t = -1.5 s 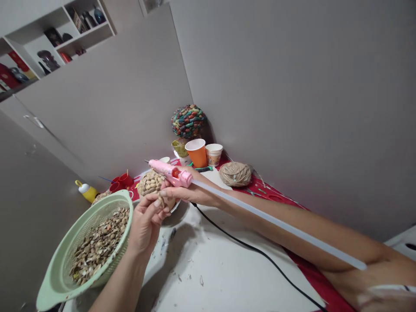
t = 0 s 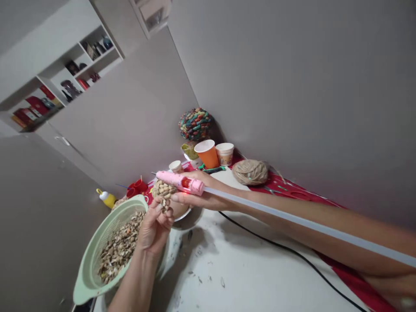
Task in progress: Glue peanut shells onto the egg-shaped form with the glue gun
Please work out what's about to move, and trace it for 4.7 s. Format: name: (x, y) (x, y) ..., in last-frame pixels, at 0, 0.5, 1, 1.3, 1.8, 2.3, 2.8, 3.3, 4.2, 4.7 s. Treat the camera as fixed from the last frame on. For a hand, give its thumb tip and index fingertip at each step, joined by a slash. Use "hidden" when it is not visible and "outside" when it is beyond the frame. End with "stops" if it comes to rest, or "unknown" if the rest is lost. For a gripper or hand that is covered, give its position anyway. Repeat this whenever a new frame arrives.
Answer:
pink hot glue gun: (181, 182) (186, 183) (185, 201) (190, 210) (189, 219) stops
left hand: (162, 207)/(162, 200) (158, 208)/(159, 202) (159, 211)/(159, 205) (159, 212)/(158, 205) (159, 212)/(159, 204) (161, 211)/(158, 201) (163, 211)/(157, 200) (162, 211)/(156, 199) (159, 211)/(152, 198) (158, 210)/(150, 197)
right hand: (172, 198)/(181, 197) (175, 200)/(166, 193) (174, 217)/(189, 214) (179, 228)/(195, 216) (179, 234)/(196, 219) (180, 233)/(196, 217) (181, 231)/(196, 217) (181, 226)/(197, 216) stops

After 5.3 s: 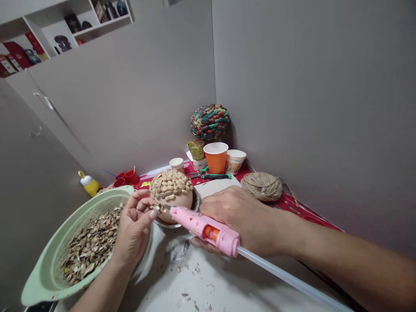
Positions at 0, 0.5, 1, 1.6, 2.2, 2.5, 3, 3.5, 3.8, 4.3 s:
pink hot glue gun: (204, 229) (202, 230) (202, 232) (200, 231) (199, 237) (199, 237) (201, 234) (201, 234) (202, 234) (202, 240)
left hand: (157, 210)/(146, 193) (158, 210)/(148, 192) (160, 214)/(151, 194) (160, 214)/(149, 197) (159, 224)/(151, 209) (159, 227)/(153, 215) (155, 216)/(139, 195) (151, 213)/(135, 192) (149, 212)/(133, 192) (152, 212)/(136, 192)
right hand: (195, 240)/(215, 231) (195, 243)/(213, 231) (205, 239)/(213, 232) (207, 238)/(212, 231) (204, 243)/(214, 237) (206, 247)/(215, 239) (202, 241)/(216, 235) (204, 240)/(217, 235) (203, 239)/(217, 235) (206, 247)/(217, 239)

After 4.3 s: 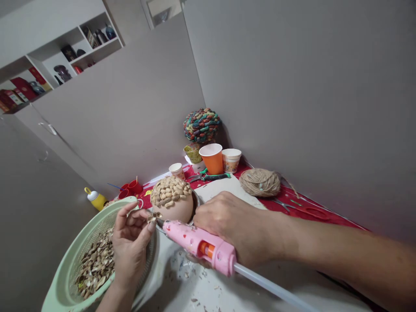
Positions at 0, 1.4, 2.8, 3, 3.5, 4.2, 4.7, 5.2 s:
pink hot glue gun: (200, 244) (199, 246) (198, 239) (197, 238) (195, 241) (195, 239) (195, 237) (195, 235)
right hand: (204, 251)/(214, 243) (202, 254)/(212, 244) (197, 249)/(211, 238) (197, 247)/(208, 237) (195, 249)/(207, 238) (199, 240)/(210, 238) (199, 238)/(210, 236) (198, 236)/(210, 233)

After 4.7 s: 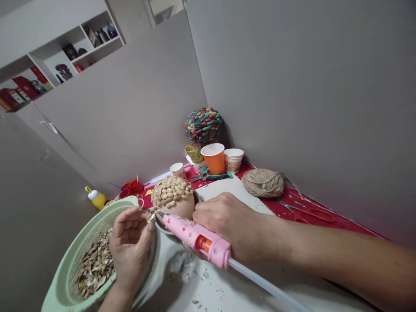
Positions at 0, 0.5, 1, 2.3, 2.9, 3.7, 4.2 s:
pink hot glue gun: (197, 238) (196, 236) (196, 242) (214, 197) (201, 249) stops
right hand: (200, 240)/(212, 237) (200, 237)/(212, 235) (204, 243)/(212, 241) (195, 207)/(212, 208) (196, 258)/(202, 247) (198, 253)/(207, 246) (197, 251)/(208, 245)

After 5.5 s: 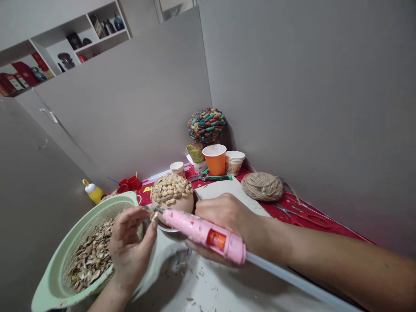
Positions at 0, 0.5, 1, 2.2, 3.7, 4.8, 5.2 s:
pink hot glue gun: (203, 233) (194, 149) hidden (178, 167) (179, 169) stops
peanut shell pieces: (155, 215) (159, 208) (167, 222) (174, 200) (172, 204) stops
left hand: (154, 222)/(141, 210) (157, 212)/(147, 201) (166, 223)/(157, 212) (183, 200)/(167, 200) (177, 212)/(171, 207) (175, 215)/(172, 204) (176, 216)/(170, 204)
right hand: (191, 239)/(203, 234) (183, 163)/(178, 149) unknown

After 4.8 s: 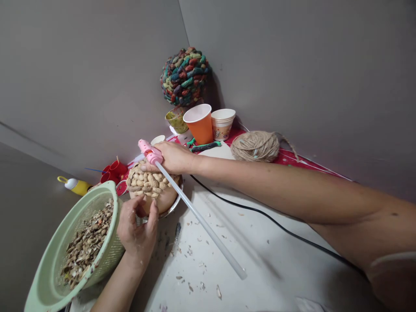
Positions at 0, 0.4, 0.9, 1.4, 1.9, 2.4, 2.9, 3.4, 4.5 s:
left hand: (153, 205)/(144, 195) (154, 206)/(143, 195) (154, 207)/(116, 192) (143, 202)/(120, 185) (143, 199)/(123, 181) (149, 202)/(125, 182) (153, 199)/(126, 180) (154, 198)/(128, 178) (144, 198)/(128, 179)

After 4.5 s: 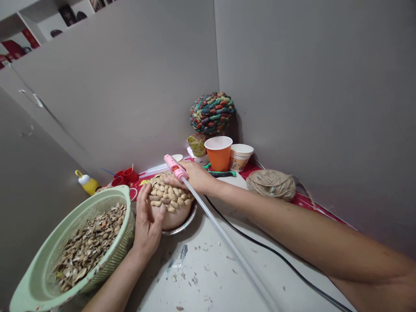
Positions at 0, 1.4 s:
pink hot glue gun: (176, 168) (249, 202)
right hand: (163, 184)/(179, 178) (196, 207)/(224, 206)

